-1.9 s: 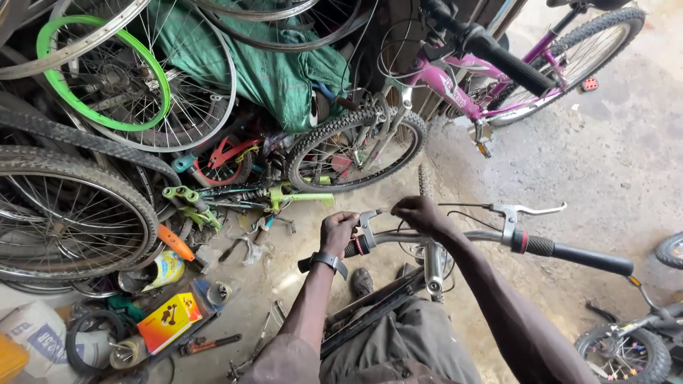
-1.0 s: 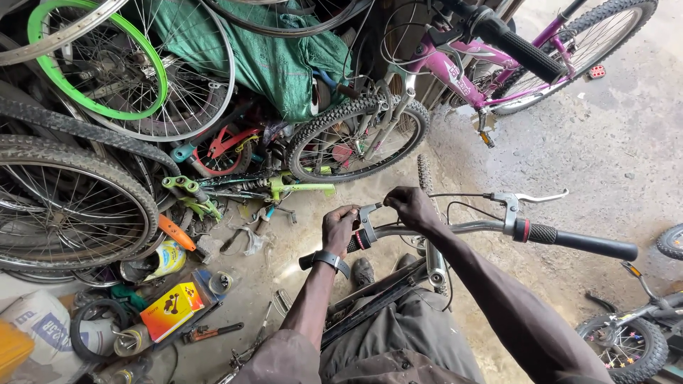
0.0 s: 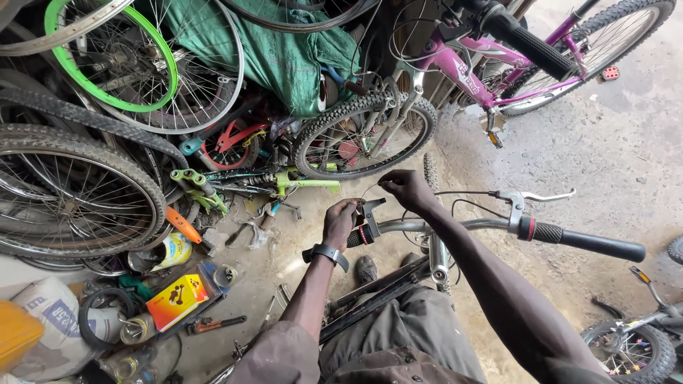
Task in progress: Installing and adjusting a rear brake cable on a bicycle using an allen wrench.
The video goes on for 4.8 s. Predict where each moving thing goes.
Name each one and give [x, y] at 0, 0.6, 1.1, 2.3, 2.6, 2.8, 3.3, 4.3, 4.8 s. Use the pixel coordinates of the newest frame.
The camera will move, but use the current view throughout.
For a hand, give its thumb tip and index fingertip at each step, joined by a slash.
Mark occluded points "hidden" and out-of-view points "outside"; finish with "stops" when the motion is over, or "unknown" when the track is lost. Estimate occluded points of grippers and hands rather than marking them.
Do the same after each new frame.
black bicycle: [350, 299] [348, 300] [347, 298] [415, 367] stops
black cable housing: [404, 217] [401, 213] hidden [476, 230] [530, 312] [562, 349] outside outside hidden
thin steel brake cable: [369, 188] [357, 199] [353, 202] [498, 224] [547, 258] [589, 318] outside hidden hidden
left hand: [354, 205]/[361, 201] [356, 211]/[356, 207] [355, 211]/[355, 206] [452, 247]/[455, 235] [543, 335]/[539, 314] [569, 375]/[574, 337] outside outside unknown
right hand: [383, 188]/[379, 183] [357, 195]/[356, 189] [359, 196]/[358, 194] [511, 240]/[492, 212] [557, 276]/[542, 237] [608, 315]/[597, 293] outside outside outside

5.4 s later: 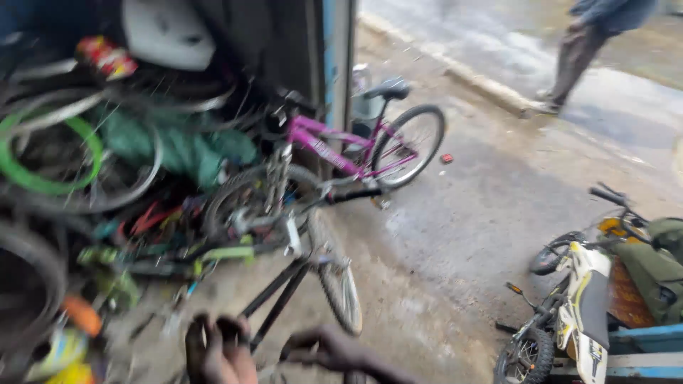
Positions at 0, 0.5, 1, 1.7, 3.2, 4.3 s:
left hand: [215, 326]/[207, 319] outside outside outside outside outside
right hand: [294, 360]/[289, 357] [295, 343]/[293, 335] [279, 375]/[277, 371] outside outside outside

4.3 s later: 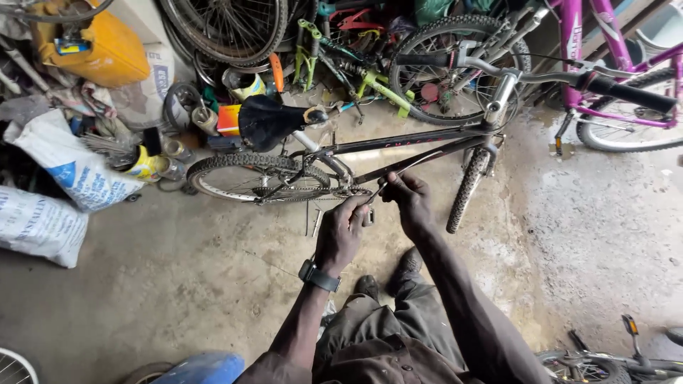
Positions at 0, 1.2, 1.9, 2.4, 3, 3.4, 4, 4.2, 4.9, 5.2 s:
black cable housing: [357, 208] [272, 126] [316, 209] [303, 222] [311, 223] [314, 211] [299, 221] [302, 224] [298, 241] [302, 241]
thin steel brake cable: [403, 170] [317, 239] [365, 206] [388, 203] [387, 200] [392, 204] [392, 201] [394, 193] [391, 184] [390, 177]
left hand: [365, 206]/[372, 203] [276, 182]/[285, 172] [355, 217]/[369, 221] [376, 206]/[385, 208] [379, 203]/[389, 203] [383, 204]/[394, 208] [386, 201]/[393, 210] [390, 196]/[396, 208] [388, 189]/[397, 193] [379, 182]/[388, 180]
right hand: [390, 173]/[385, 180] [338, 244]/[333, 241] [374, 212]/[377, 216] [392, 211]/[397, 208] [385, 204]/[387, 204] [392, 207]/[396, 205] [390, 206]/[389, 204] [394, 200]/[390, 196] [397, 190]/[396, 192] [395, 181]/[392, 174]

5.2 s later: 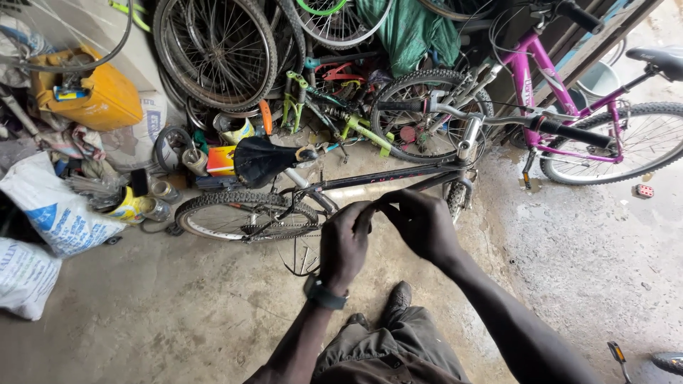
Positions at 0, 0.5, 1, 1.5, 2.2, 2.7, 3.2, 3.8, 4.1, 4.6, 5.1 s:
black cable housing: [297, 267] [301, 264] [315, 258] [307, 265] [326, 249] [386, 281] [404, 300] [377, 312] [291, 280] [183, 318] [207, 281]
thin steel brake cable: [377, 205] [386, 212] [395, 213] [389, 220] [412, 224] [446, 227] [454, 231] [437, 244] [373, 268] [271, 305] [280, 319]
left hand: [367, 210]/[376, 208] [374, 221]/[382, 220] [376, 221]/[384, 225] [374, 224]/[381, 231] [401, 230]/[410, 235] [434, 238]/[443, 245] [446, 244]/[455, 244] [428, 254]/[434, 252] [280, 266]/[287, 256] [155, 297]/[164, 273] [194, 271]/[189, 258]
right hand: [382, 208]/[379, 202] [393, 208]/[391, 207] [405, 210]/[404, 205] [394, 215]/[397, 217] [414, 223]/[418, 220] [453, 220]/[453, 220] [460, 224]/[460, 226] [444, 242]/[444, 244] [393, 244]/[374, 227] [303, 307]/[305, 315] [298, 344]/[295, 353]

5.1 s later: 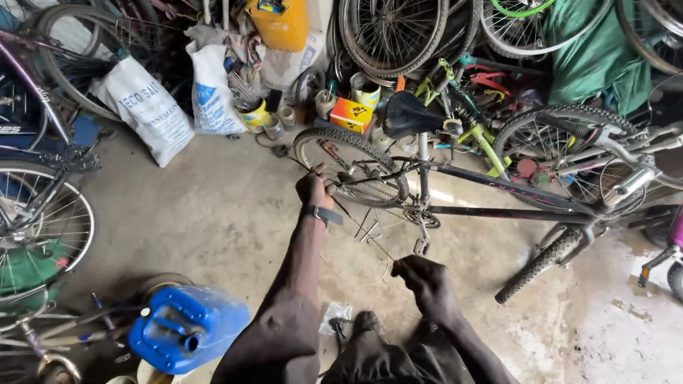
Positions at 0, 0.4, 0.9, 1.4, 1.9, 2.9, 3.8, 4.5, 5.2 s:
black cable housing: [326, 190] [236, 147] [344, 170] [378, 192] [374, 192] [365, 181] [321, 166] [353, 235] [397, 225]
thin steel brake cable: [379, 246] [361, 243] [381, 214] [413, 242] [397, 219] [415, 195] [418, 243] [426, 208] [437, 219]
left hand: [320, 177]/[323, 165] [243, 141]/[240, 137] [340, 156]/[353, 143] [387, 191]/[399, 188] [380, 189]/[391, 183] [369, 182]/[380, 172] [327, 158]/[335, 145] [370, 242]/[376, 238] [416, 244]/[419, 236]
right hand: [400, 267]/[391, 274] [463, 322]/[452, 332] [398, 243]/[399, 215] [416, 234]/[391, 230] [397, 225]/[393, 228] [441, 222]/[437, 200] [434, 256]/[426, 252] [426, 220]/[421, 218] [447, 216]/[440, 210]

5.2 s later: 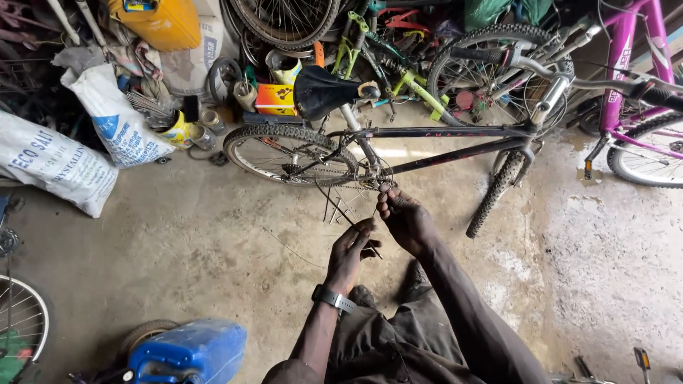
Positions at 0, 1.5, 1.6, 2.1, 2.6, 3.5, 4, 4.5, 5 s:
black cable housing: [345, 217] [306, 204] [308, 204] [292, 219] [293, 274] [332, 265] [333, 273] [327, 263] [340, 241]
thin steel brake cable: [378, 203] [332, 195] [333, 195] [344, 206] [351, 220] stops
left hand: [369, 230]/[371, 219] [328, 204]/[334, 203] [327, 204]/[332, 203] [305, 215]/[309, 206] [307, 268]/[313, 262] [352, 264]/[356, 264] [350, 269]/[351, 272] [345, 258]/[346, 260] [359, 244]/[360, 244]
right hand: [390, 192]/[382, 188] [415, 196]/[402, 192] [402, 207]/[394, 204] [342, 220]/[339, 223] [298, 187]/[294, 188] [354, 259]/[354, 254] [362, 263]/[361, 265] [386, 258]/[385, 261] [370, 226]/[369, 229]

